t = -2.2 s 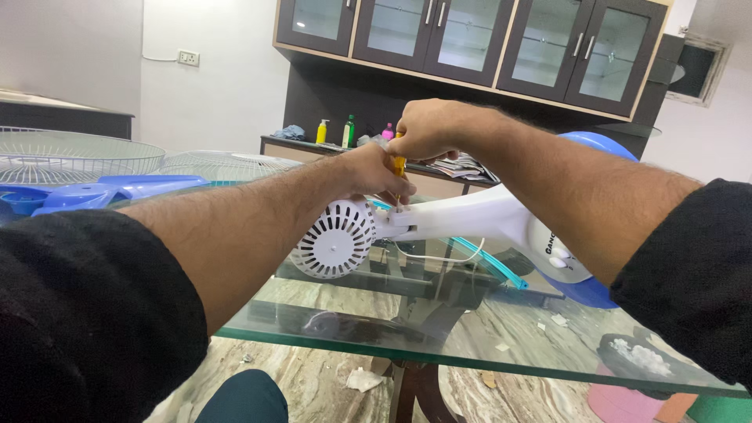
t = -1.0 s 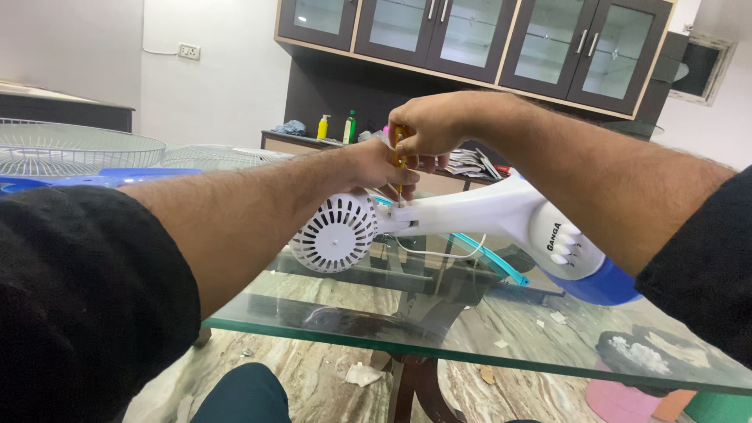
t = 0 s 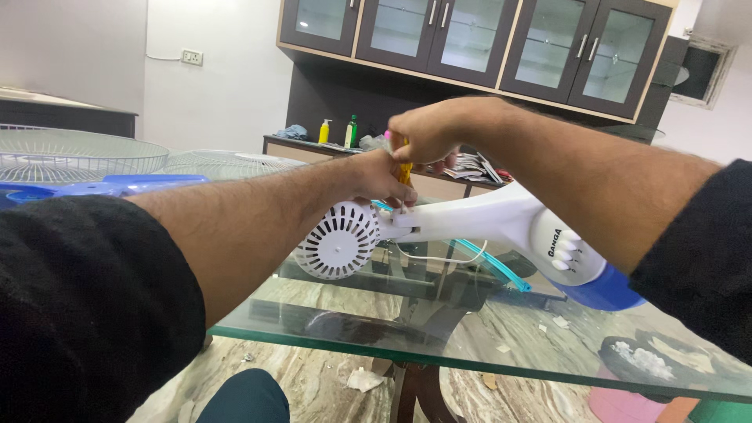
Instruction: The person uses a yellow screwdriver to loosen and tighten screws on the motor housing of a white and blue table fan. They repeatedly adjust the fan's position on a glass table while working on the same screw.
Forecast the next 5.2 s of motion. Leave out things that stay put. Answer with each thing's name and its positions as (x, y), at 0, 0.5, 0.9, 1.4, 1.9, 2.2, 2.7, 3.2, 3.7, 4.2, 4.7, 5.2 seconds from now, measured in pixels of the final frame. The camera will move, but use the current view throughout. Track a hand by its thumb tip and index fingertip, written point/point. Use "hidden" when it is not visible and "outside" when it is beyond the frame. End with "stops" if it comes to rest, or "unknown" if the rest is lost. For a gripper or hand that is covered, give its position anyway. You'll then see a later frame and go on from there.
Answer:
yellow screwdriver: (404, 172) (404, 171) (405, 170) (403, 172) (402, 170) (404, 170) (403, 169) (396, 168) (403, 167) (415, 166) (471, 230) (419, 273)
left hand: (414, 197)/(407, 193) (414, 197)/(407, 196) (414, 194)/(409, 201) (417, 190)/(410, 194) (413, 192)/(407, 196) (417, 190)/(408, 193) (414, 192)/(404, 203) (410, 192)/(405, 193) (411, 196)/(401, 202) (416, 197)/(403, 202) (403, 213)/(408, 207) (400, 202)/(404, 200)
right hand: (395, 154)/(405, 150) (395, 160)/(434, 168) (395, 155)/(405, 161) (394, 152)/(423, 162) (393, 158)/(415, 171) (390, 156)/(425, 166) (399, 150)/(415, 162) (385, 150)/(416, 165) (400, 143)/(414, 155) (413, 141)/(440, 159) (499, 200)/(502, 232) (455, 263)/(459, 261)

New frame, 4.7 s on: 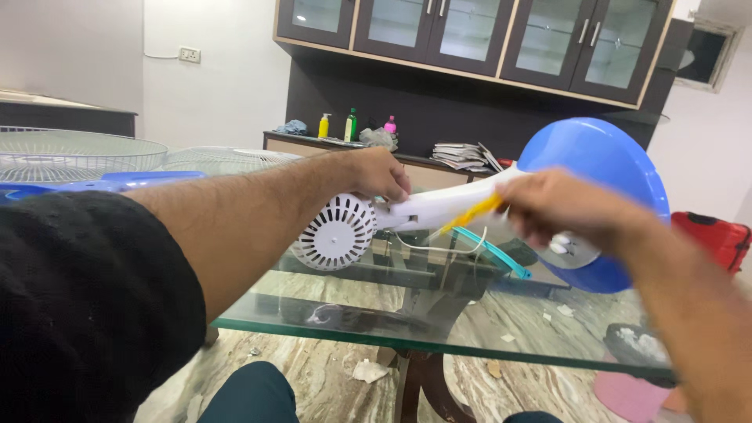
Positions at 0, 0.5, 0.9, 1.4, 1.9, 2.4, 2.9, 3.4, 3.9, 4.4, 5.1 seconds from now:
yellow screwdriver: (470, 215) (420, 260) stops
white and blue table fan: (483, 201) (483, 201) (483, 201) (483, 201) (483, 201) (483, 201) (483, 201) (485, 205) (506, 188) (512, 187) (512, 183)
white power cord: (447, 250) (447, 250) (447, 250) (447, 250) (332, 116) (249, 166) (266, 183) (325, 129) stops
left hand: (403, 202)/(408, 195) (400, 190)/(404, 189) (341, 173)/(332, 199) (340, 180)/(323, 170) (316, 107)/(312, 109) (318, 152)/(287, 161) (306, 165)/(283, 164) (351, 167)/(323, 210) (357, 157)/(316, 150) (352, 166)/(305, 137) (350, 161)/(305, 146)
right hand: (499, 184)/(502, 218) (456, 249)/(460, 248) (470, 241)/(469, 243) (463, 243)/(462, 252) (462, 247)/(461, 256) (458, 242)/(457, 254) (474, 232)/(471, 253) (489, 197)/(465, 232) (493, 189)/(471, 190) (474, 179)/(466, 186) (473, 176)/(461, 183)

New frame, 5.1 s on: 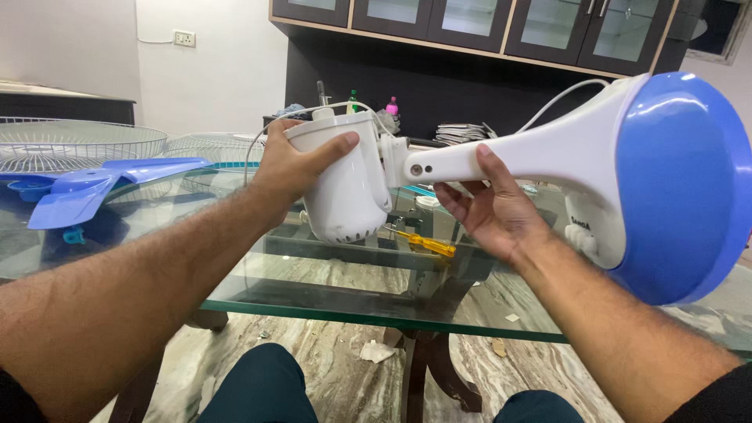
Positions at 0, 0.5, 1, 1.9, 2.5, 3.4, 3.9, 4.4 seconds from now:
white power cord: (323, 106) (323, 106) (323, 106) (323, 106) (302, 109) (515, 203) stops
left hand: (349, 140)/(302, 127) (357, 143)/(306, 125) (350, 141)/(301, 124) (345, 139)/(296, 125) (314, 125)/(301, 130) (291, 106)/(292, 147) (331, 149)/(293, 130) (349, 170)/(305, 139)
right hand: (476, 152)/(463, 161) (482, 149)/(471, 172) (475, 152)/(465, 168) (475, 167)/(452, 179) (489, 163)/(460, 174) (484, 162)/(463, 165) (484, 166)/(467, 169) (491, 164)/(465, 171)

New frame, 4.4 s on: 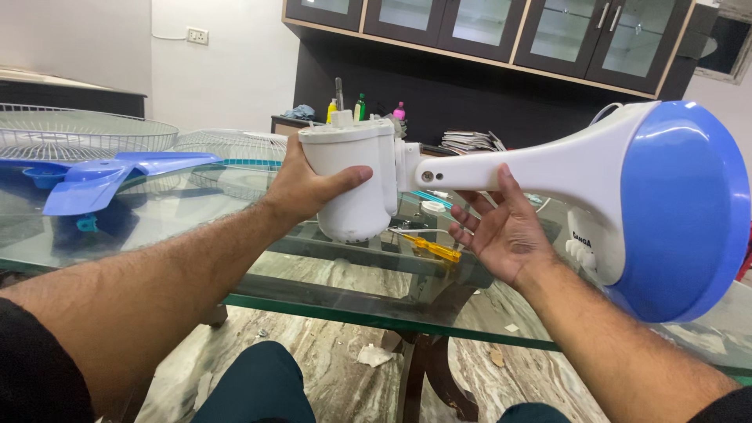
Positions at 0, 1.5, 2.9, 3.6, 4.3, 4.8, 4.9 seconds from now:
left hand: (363, 171)/(320, 139) (357, 179)/(313, 148) (356, 175)/(315, 151) stops
right hand: (503, 171)/(475, 178) (429, 208)/(436, 207) (444, 205)/(443, 214) (439, 218)/(434, 224) (440, 218)/(436, 223) (438, 217)/(433, 223) (436, 225)/(434, 233)

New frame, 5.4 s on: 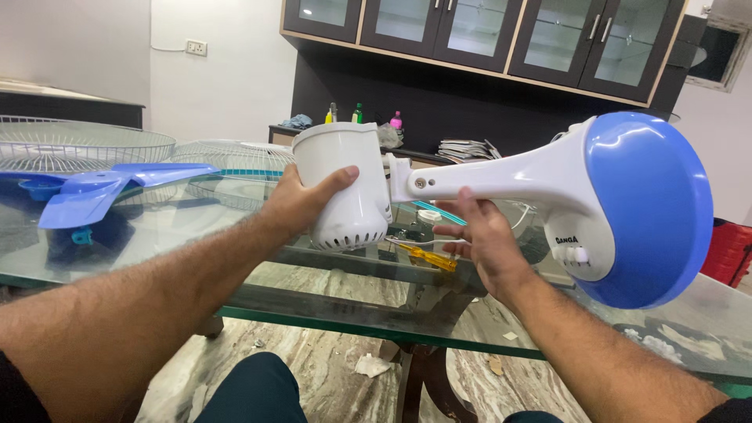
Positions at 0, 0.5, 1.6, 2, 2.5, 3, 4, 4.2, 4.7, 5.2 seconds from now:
yellow screwdriver: (424, 255) (424, 255) (424, 255) (421, 255) (496, 156) (430, 148) (420, 152) stops
white and blue table fan: (505, 180) (509, 195) (506, 210) (504, 209) (511, 213) (505, 209) stops
left hand: (352, 174)/(324, 174) (358, 165)/(330, 201) (414, 224)/(386, 211) (407, 232)/(382, 217) (411, 231)/(389, 214) (409, 230)/(385, 214) (407, 231)/(385, 214) (407, 231)/(384, 214) (408, 231)/(386, 213) (429, 152)/(430, 162)
right hand: (463, 191)/(450, 196) (487, 184)/(467, 208) (464, 206)/(451, 226) (439, 270)/(443, 259) (506, 133)/(504, 139) (426, 120)/(430, 132) (413, 129)/(425, 143) (413, 131)/(431, 152) (408, 133)/(419, 138) (414, 131)/(423, 142)

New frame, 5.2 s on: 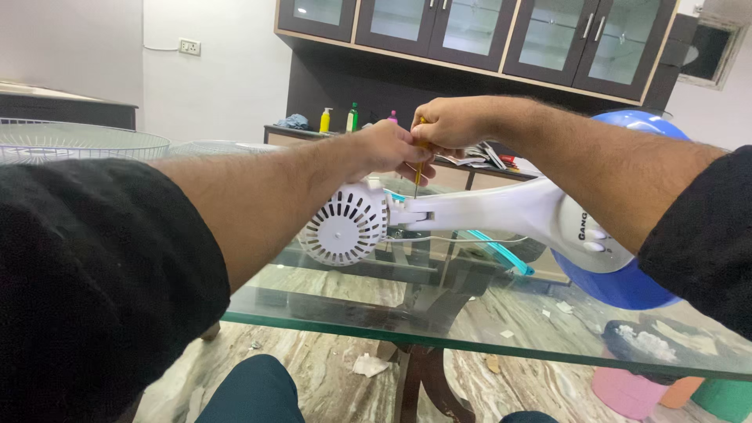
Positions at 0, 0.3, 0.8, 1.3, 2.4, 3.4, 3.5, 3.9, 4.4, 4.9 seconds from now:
left hand: (428, 152)/(428, 162) (428, 156)/(424, 161) (429, 159)/(424, 165) (433, 164)/(419, 164) (432, 171)/(419, 169) (431, 154)/(432, 159) (429, 154)/(428, 161) (435, 164)/(423, 161) (435, 169)/(424, 163) (408, 226)/(400, 211)
right hand: (412, 132)/(421, 142) (396, 121)/(425, 141) (412, 128)/(440, 134) (401, 127)/(427, 147) (400, 127)/(408, 130) (406, 115)/(405, 140) (406, 114)/(404, 139) (400, 117)/(398, 135) (403, 119)/(403, 125) (403, 129)/(405, 142)

